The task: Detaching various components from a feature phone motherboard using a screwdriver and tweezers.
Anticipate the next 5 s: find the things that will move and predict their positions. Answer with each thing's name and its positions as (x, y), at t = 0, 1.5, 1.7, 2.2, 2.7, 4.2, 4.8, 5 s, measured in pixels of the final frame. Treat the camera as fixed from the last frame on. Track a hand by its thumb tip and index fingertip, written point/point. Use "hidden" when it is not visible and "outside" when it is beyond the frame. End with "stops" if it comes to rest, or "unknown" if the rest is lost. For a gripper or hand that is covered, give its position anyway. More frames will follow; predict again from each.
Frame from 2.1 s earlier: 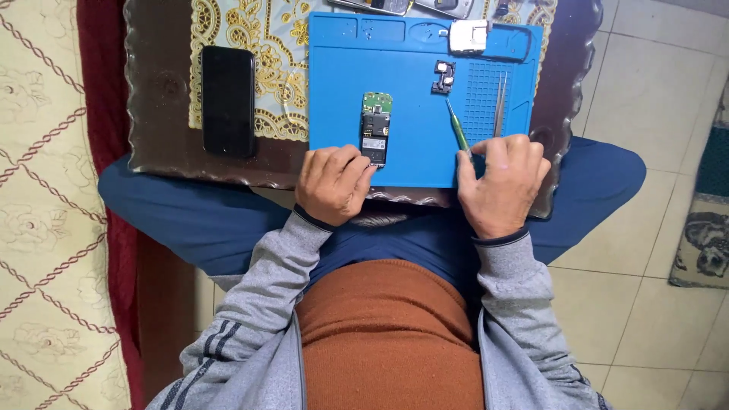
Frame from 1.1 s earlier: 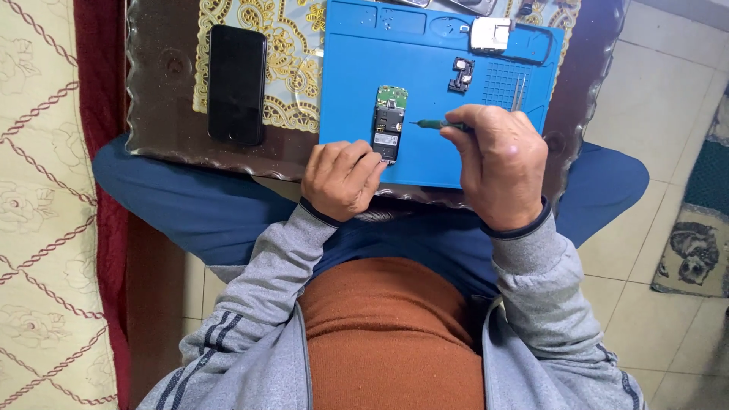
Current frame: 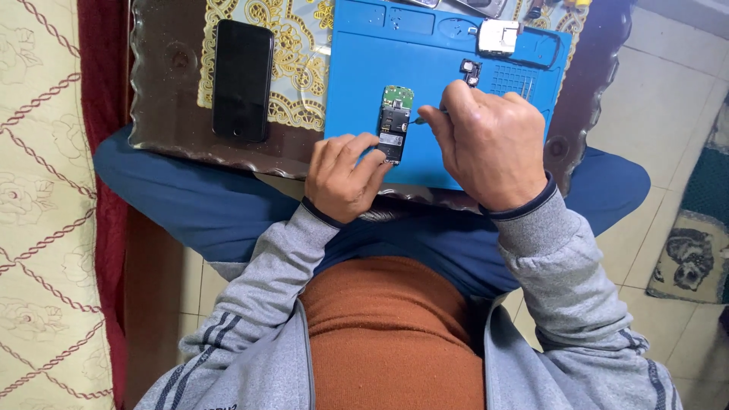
green screwdriver: (424, 120) (441, 106) (440, 107) (441, 104) (434, 110) (440, 108) stops
feature phone motherboard: (394, 123) (403, 109) stops
left hand: (391, 159)/(382, 155) (395, 147)/(388, 145) (395, 146)/(389, 146) (395, 146)/(389, 144) (403, 143)/(389, 140) (396, 148)/(391, 144) stops
right hand: (425, 107)/(451, 114) (445, 104)/(456, 102) (445, 104)/(456, 102) (443, 104)/(457, 101) (436, 106)/(446, 108) (459, 106)/(439, 76) (462, 109)/(439, 82) (455, 93)/(443, 82)

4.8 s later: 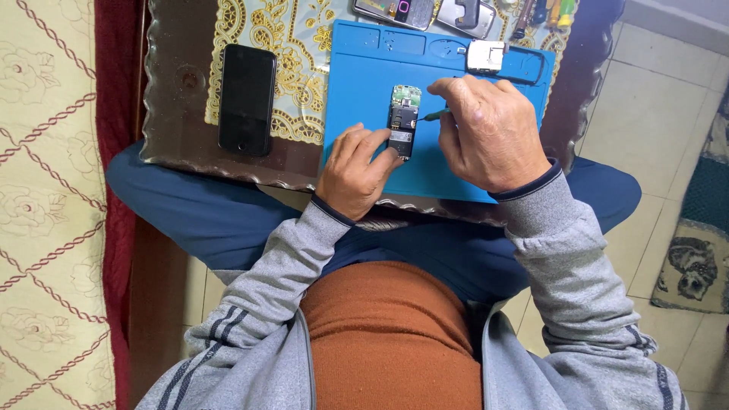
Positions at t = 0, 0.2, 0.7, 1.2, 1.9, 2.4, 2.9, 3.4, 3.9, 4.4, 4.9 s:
right hand: (456, 115)/(434, 90) (450, 101)/(438, 91) (457, 117)/(438, 84) (439, 115)/(438, 87) (455, 116)/(440, 86) (454, 117)/(438, 90) (441, 122)/(439, 127) (436, 115)/(447, 121) (437, 102)/(442, 104) (444, 110)/(439, 101) (454, 115)/(439, 99)

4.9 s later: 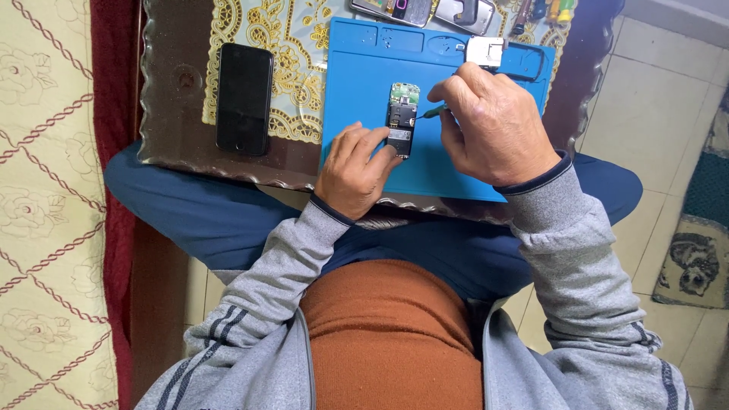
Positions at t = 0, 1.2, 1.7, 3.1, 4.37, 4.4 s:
right hand: (453, 113)/(438, 97) (454, 106)/(452, 104) (454, 102)/(455, 104) (452, 103)/(455, 106) (442, 111)/(451, 112) (442, 111)/(451, 112)

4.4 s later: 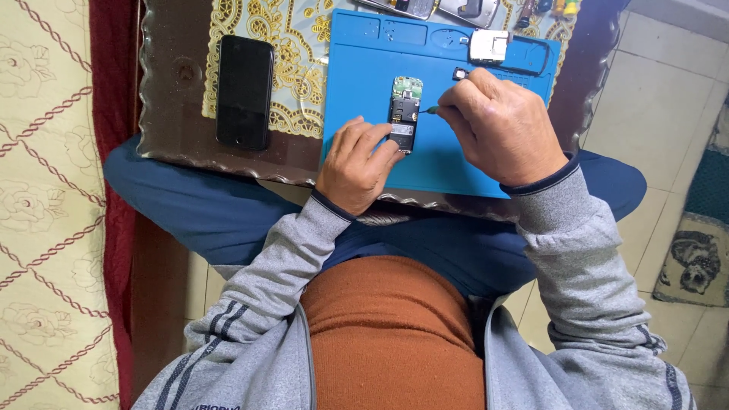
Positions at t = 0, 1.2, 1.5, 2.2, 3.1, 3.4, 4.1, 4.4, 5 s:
green screwdriver: (434, 109) (428, 110) (440, 108) (445, 109) (463, 93) (469, 70) (460, 70) (466, 77) (465, 132)
left hand: (398, 150)/(393, 148) (398, 148)/(391, 147) (400, 151)/(393, 149) (406, 151)/(392, 146) (404, 153)/(393, 146) (406, 114)/(397, 104) (420, 81)/(430, 49) (421, 80)/(428, 49) (406, 157)/(403, 142)
right hand: (445, 106)/(454, 107) (435, 105)/(450, 105) (457, 109)/(439, 80) (444, 105)/(439, 75) (478, 97)/(465, 71) (487, 76)/(477, 66) (474, 84)/(471, 70) (481, 93)/(481, 78) (468, 139)/(467, 128)

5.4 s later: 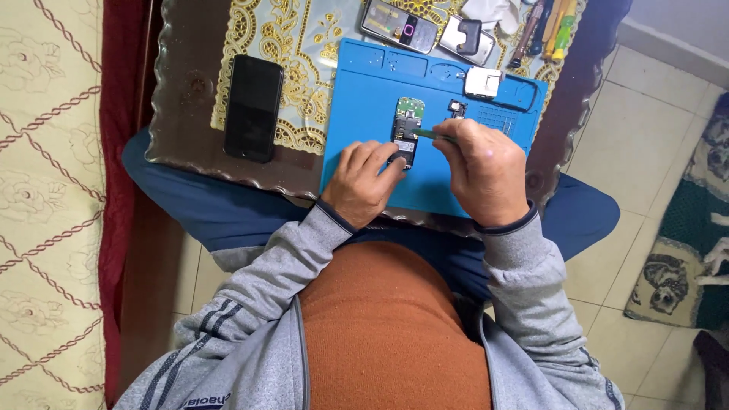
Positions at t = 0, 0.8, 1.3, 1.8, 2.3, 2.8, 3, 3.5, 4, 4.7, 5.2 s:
green screwdriver: (431, 134) (420, 131) (415, 129) (411, 122) (411, 123) (408, 124) (407, 125) (405, 126) (408, 124) stops
right hand: (435, 139)/(439, 132) (427, 134)/(430, 131) (421, 131)/(424, 131) (415, 122)/(426, 121) (416, 123)/(424, 123) (413, 118)/(418, 124) (403, 118)/(415, 119) (416, 108)/(408, 98) (420, 113)/(402, 92) (422, 108)/(403, 85) (430, 118)/(401, 78)

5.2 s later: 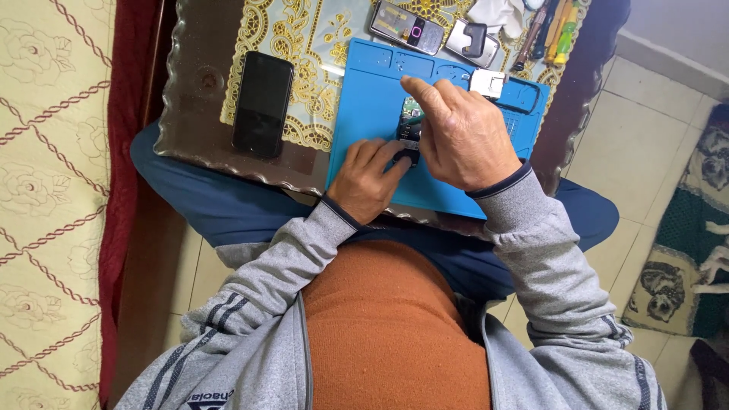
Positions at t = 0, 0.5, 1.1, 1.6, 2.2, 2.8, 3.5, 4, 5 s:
green screwdriver: (416, 121) (414, 122) (416, 120) (418, 120) (416, 120) (469, 99) (470, 95) (465, 96) (439, 160)
left hand: (397, 169)/(405, 159) (398, 169)/(406, 159) (401, 162)/(407, 159) (400, 162)/(407, 158) (398, 162)/(406, 159) (401, 165)/(406, 157) (402, 100)/(405, 93) (415, 82)/(428, 75) (381, 171)/(379, 164)
right hand: (435, 117)/(407, 76) (428, 106)/(415, 78) (425, 113)/(414, 79) (431, 118)/(413, 83) (432, 114)/(416, 84) (487, 99)/(482, 71) (479, 105)/(482, 84) (475, 108)/(477, 87) (437, 182)/(433, 166)

